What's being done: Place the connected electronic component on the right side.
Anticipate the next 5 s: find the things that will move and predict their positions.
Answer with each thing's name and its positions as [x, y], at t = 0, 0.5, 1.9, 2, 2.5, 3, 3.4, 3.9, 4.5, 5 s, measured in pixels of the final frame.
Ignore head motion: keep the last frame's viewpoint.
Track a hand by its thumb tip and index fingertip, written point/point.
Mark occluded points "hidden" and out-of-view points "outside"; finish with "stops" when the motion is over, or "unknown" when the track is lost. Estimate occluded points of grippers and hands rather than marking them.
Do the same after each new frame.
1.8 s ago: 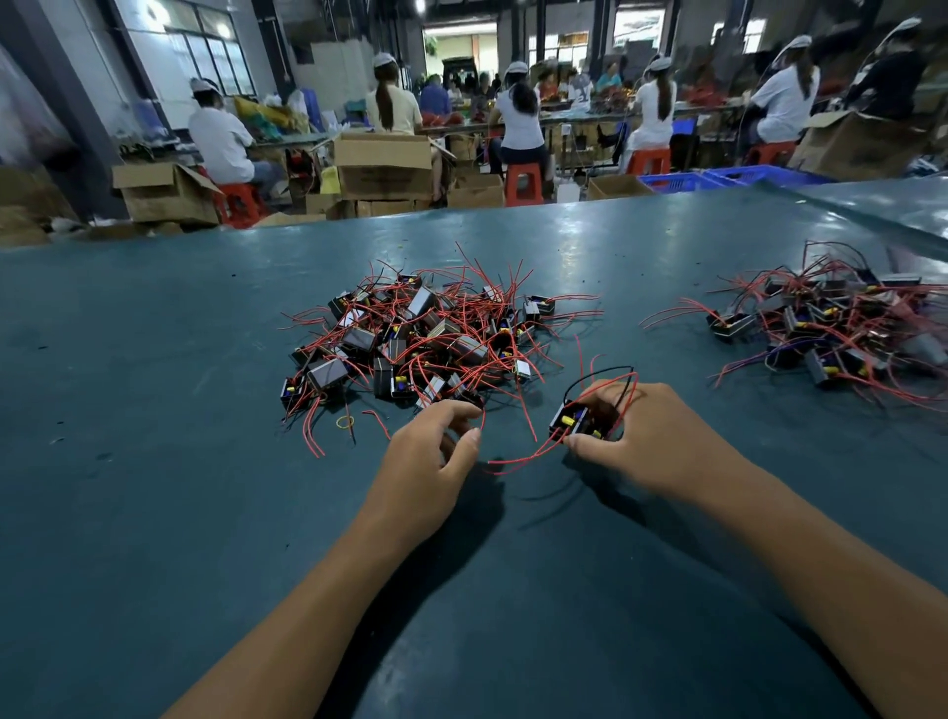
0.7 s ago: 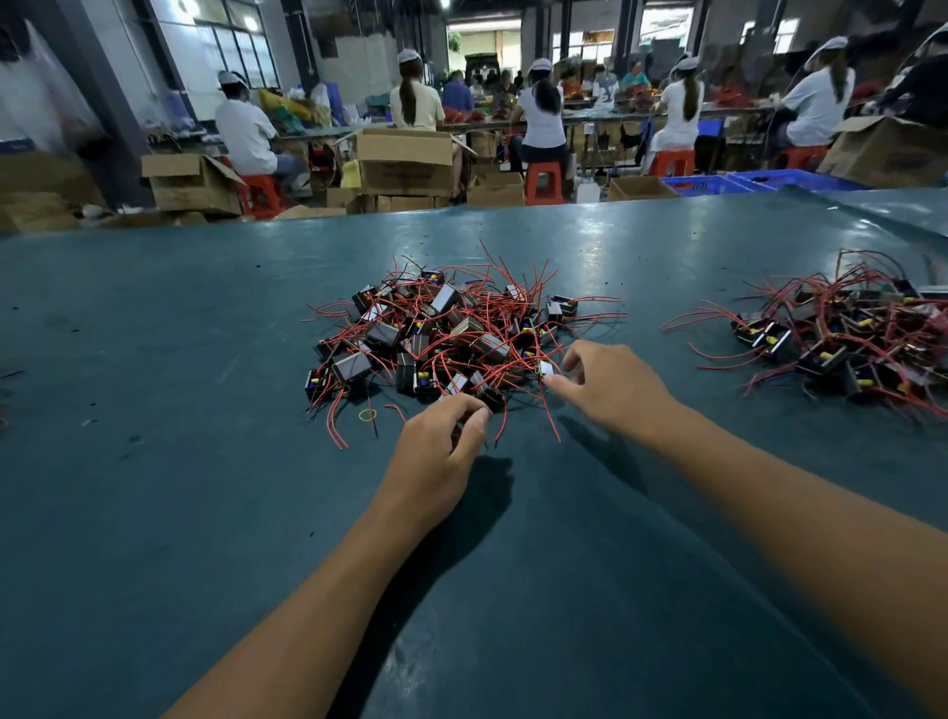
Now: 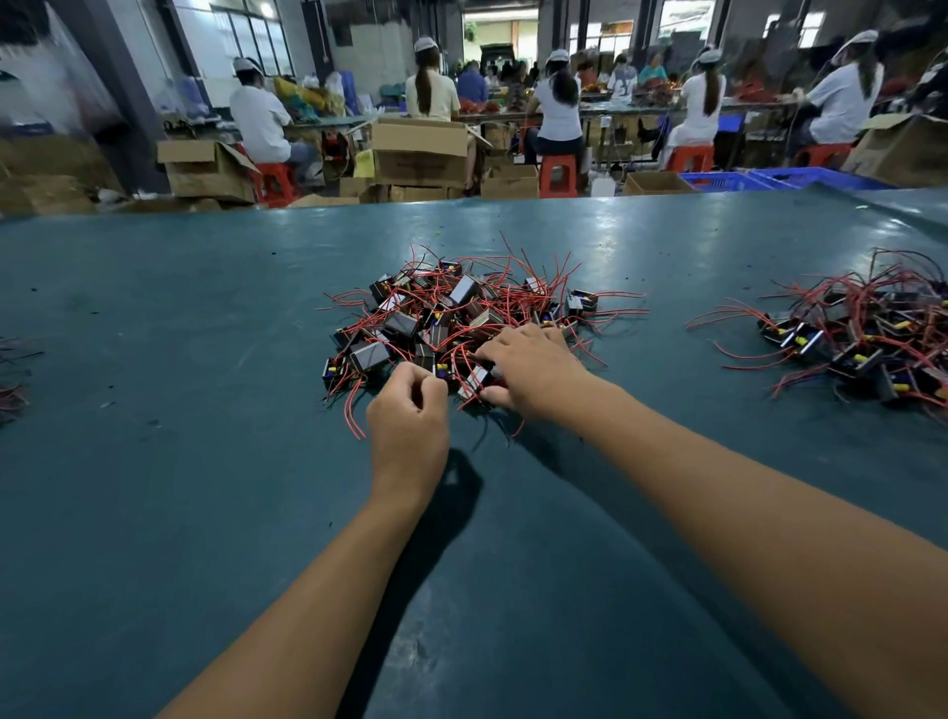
black box component with red and black wires: hidden [550, 369] [509, 420] [509, 423] [490, 425] [490, 444] [474, 444] [479, 458] [484, 450] [483, 483]
left hand: [427, 383]/[431, 405] [429, 372]/[439, 390] [508, 416]/[512, 421] [510, 422]/[514, 421] [488, 419]/[496, 417] [486, 434]/[487, 441] [454, 420]/[454, 411] [428, 400]/[421, 389] [479, 429]/[470, 432] [503, 493]/[482, 461]
right hand: [480, 386]/[481, 350] [563, 363]/[568, 360] [528, 438]/[523, 451] [531, 436]/[529, 450] [551, 422]/[559, 440] [566, 428]/[587, 446] [553, 439]/[601, 463] [556, 446]/[604, 468] [578, 401]/[610, 434] [575, 402]/[606, 430]

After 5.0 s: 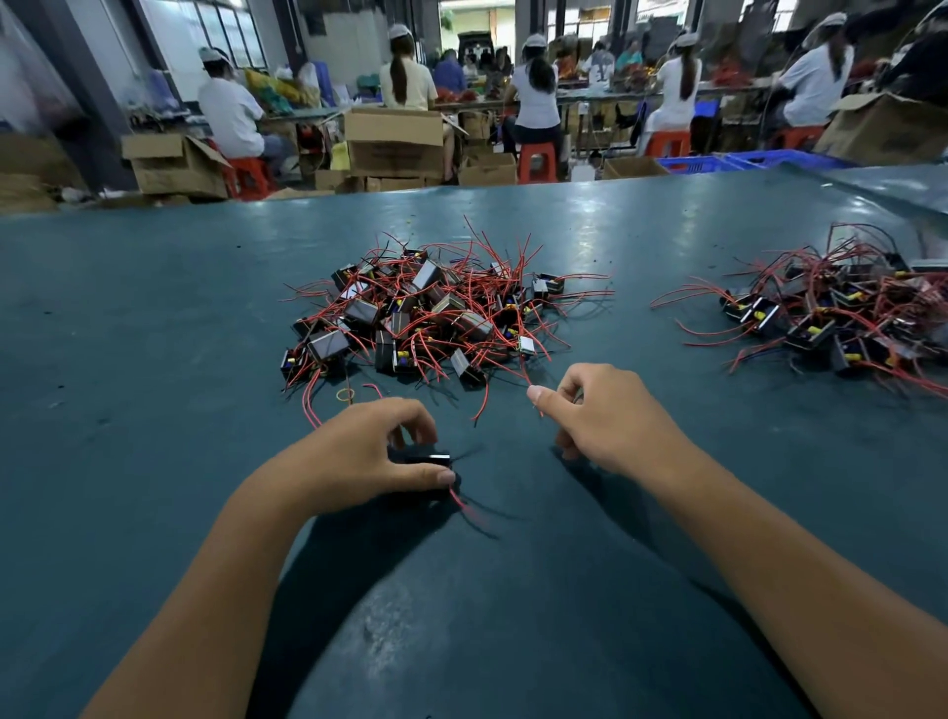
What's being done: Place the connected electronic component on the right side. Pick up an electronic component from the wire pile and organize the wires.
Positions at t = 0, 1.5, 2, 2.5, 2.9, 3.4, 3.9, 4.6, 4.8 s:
black box component with red and black wires: hidden [453, 262] [481, 315] [494, 373] [499, 380] [505, 378] [489, 372] [513, 393] [520, 413]
left hand: [454, 475]/[435, 445] [483, 277]/[463, 246] [495, 340]/[479, 295] [514, 401]/[499, 349] [501, 382]/[508, 368] [505, 385]/[519, 367] [484, 373]/[492, 365] [478, 370]/[518, 383] [457, 349]/[475, 353]
right hand: [528, 382]/[561, 410] [519, 387]/[548, 414] [524, 378]/[537, 412] [506, 378]/[506, 396] [510, 373]/[507, 379] [527, 368]/[526, 373] [582, 334]/[580, 336] [512, 414]/[515, 378] [509, 430]/[521, 398]

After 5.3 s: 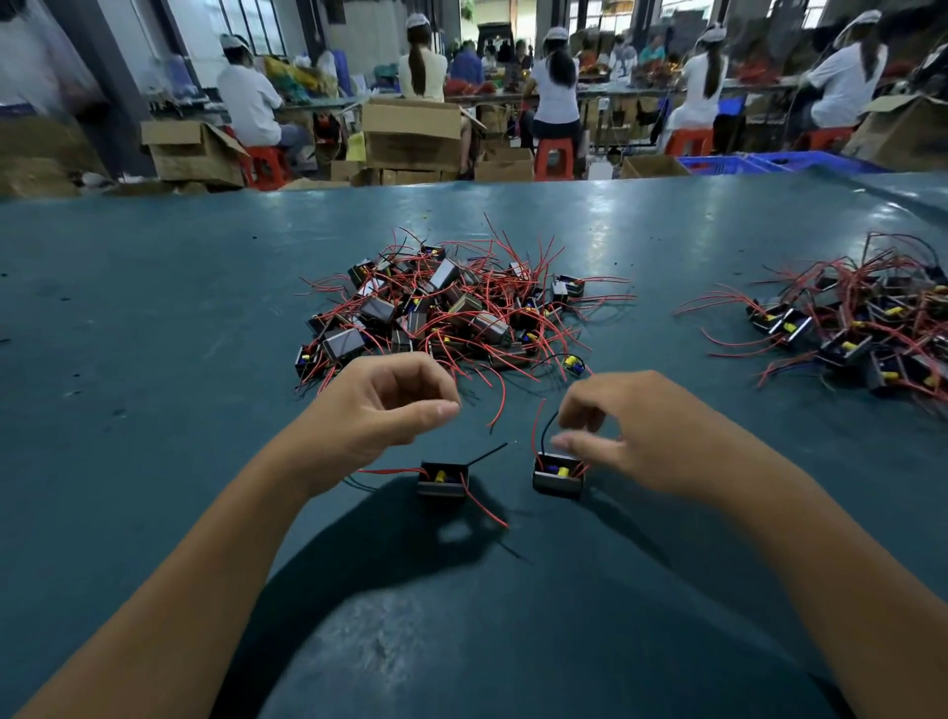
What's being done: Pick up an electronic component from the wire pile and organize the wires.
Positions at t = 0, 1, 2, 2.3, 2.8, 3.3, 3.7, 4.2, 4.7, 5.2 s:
black box component with red and black wires: [558, 474] [551, 476] [541, 475] [542, 480] [543, 488] [546, 470] [546, 471] hidden hidden hidden
left hand: [457, 405]/[452, 405] [502, 495]/[497, 492] [492, 432]/[489, 439] [492, 430]/[490, 436] [492, 429]/[492, 439] [492, 429]/[492, 435] [492, 428]/[490, 437] [497, 426]/[494, 439] [498, 423]/[487, 411] [495, 416]/[496, 404]
right hand: [547, 441]/[565, 430] [528, 432]/[534, 429] [525, 424]/[514, 422] [521, 416]/[512, 411] [530, 424]/[507, 391] [524, 409]/[519, 417] [518, 415]/[516, 427] [510, 417]/[510, 420] stops

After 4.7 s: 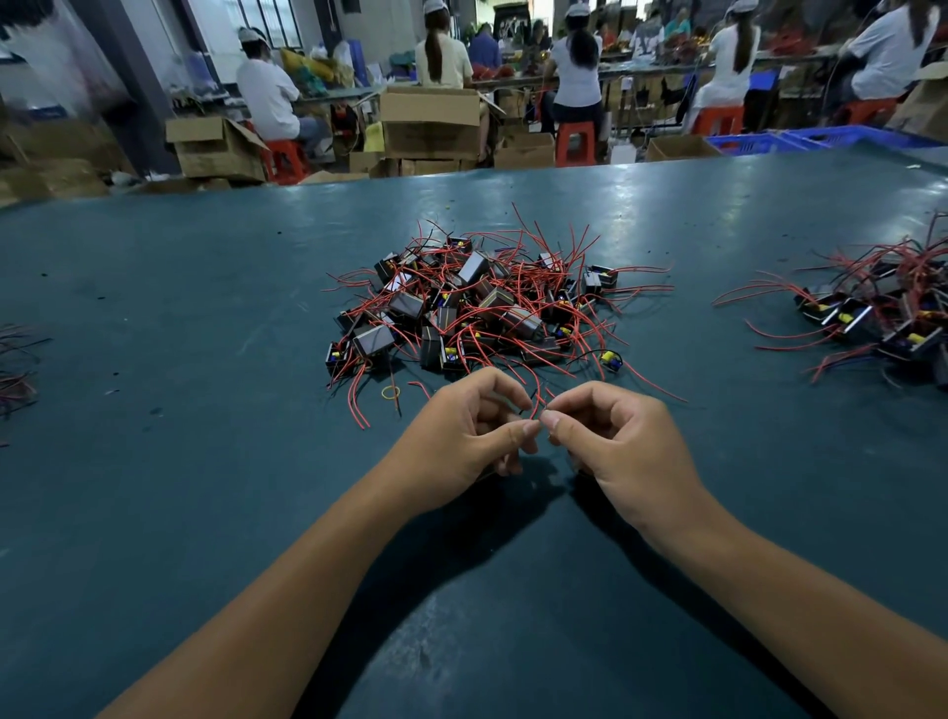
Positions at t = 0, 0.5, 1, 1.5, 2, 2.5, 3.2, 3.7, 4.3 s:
left hand: [537, 424]/[524, 411] [535, 417]/[535, 405] [543, 413]/[540, 415] [539, 409]/[536, 420] [520, 422]/[520, 443] [515, 418]/[534, 409] [519, 424]/[524, 426] [528, 435]/[539, 423] [532, 423]/[524, 430]
right hand: [543, 416]/[546, 420] [542, 416]/[547, 424] [539, 421]/[545, 429] [539, 425]/[545, 435] [534, 432]/[540, 443] [533, 437]/[538, 444] [540, 430]/[545, 439] [539, 446]/[538, 448] [537, 440]/[540, 446]

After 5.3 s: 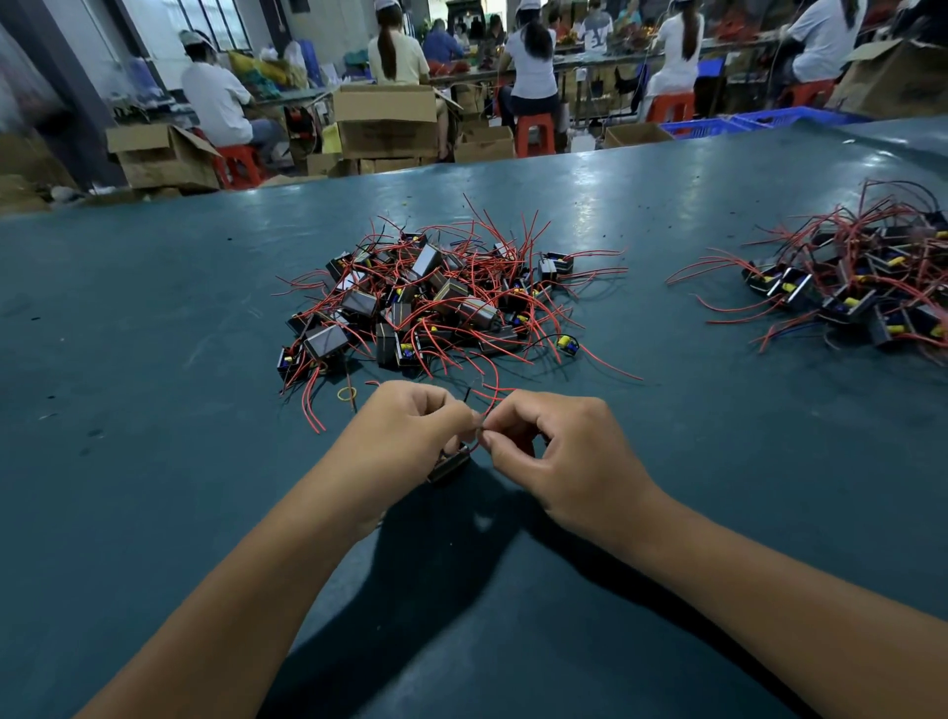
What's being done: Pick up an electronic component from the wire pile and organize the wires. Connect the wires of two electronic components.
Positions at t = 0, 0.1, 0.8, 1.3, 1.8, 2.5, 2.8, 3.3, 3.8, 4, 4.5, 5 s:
left hand: [473, 414]/[462, 452] [474, 422]/[459, 457] [480, 426]/[482, 414] [489, 410]/[479, 424] [468, 404]/[474, 398] [483, 422]/[483, 407] [483, 409]/[476, 408] [488, 398]/[478, 416] [490, 397]/[480, 422] [484, 402]/[474, 425] [483, 408]/[477, 438] [455, 395]/[454, 388]
right hand: [489, 433]/[489, 442] [485, 436]/[487, 444] [489, 431]/[489, 436] [497, 419]/[500, 425] [496, 420]/[501, 429] [495, 427]/[498, 435] [487, 425]/[493, 435] [495, 416]/[495, 420] [494, 414]/[494, 420] [492, 420]/[495, 426] [493, 425]/[502, 436] [484, 435]/[499, 433]

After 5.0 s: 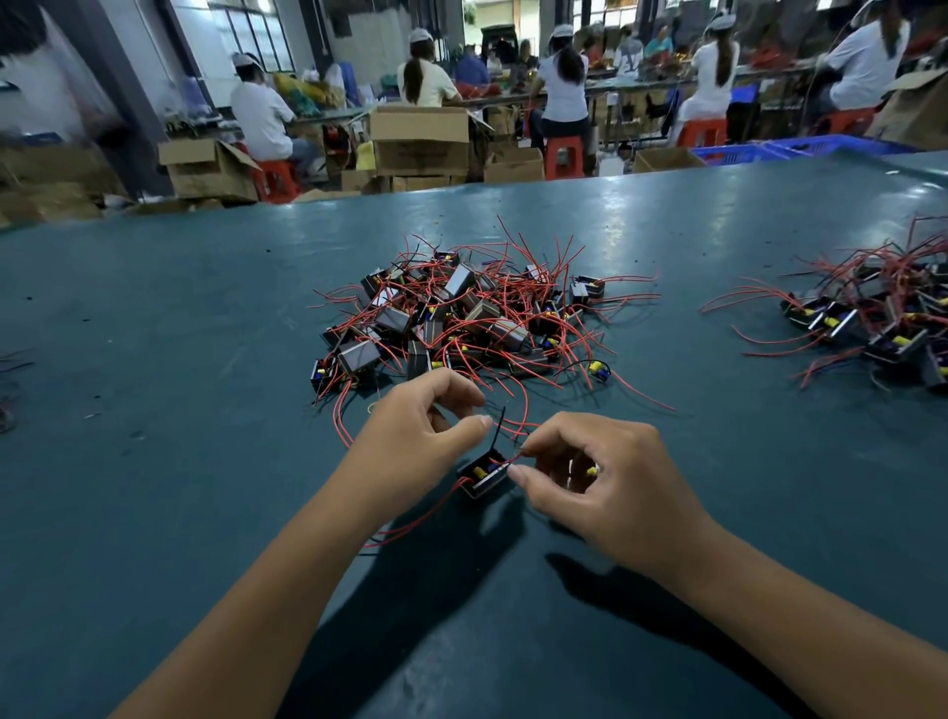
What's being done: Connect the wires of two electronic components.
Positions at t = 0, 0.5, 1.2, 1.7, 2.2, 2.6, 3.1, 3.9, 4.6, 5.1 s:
black box component with red and black wires: [484, 473] [496, 480] [487, 483] [490, 486] [490, 486] [494, 491] [496, 489] [484, 484] stops
black box component with red and black wires: [584, 471] [582, 482] hidden hidden hidden hidden hidden [576, 464] [573, 461] [548, 462]
left hand: [485, 418]/[484, 411] [519, 441]/[516, 430] [514, 429]/[511, 442] [515, 431]/[511, 438] [515, 432]/[510, 434] [527, 436]/[514, 442] [524, 448]/[511, 447] [506, 427]/[493, 460] [503, 453]/[501, 444] [505, 449]/[487, 468]
right hand: [514, 462]/[529, 461] [544, 418]/[544, 418] [525, 430]/[526, 436] [527, 429]/[522, 437] [524, 427]/[522, 431] [525, 425]/[526, 436] [524, 430]/[527, 440] [518, 448]/[515, 452] [515, 454]/[515, 458] [511, 451]/[509, 459]

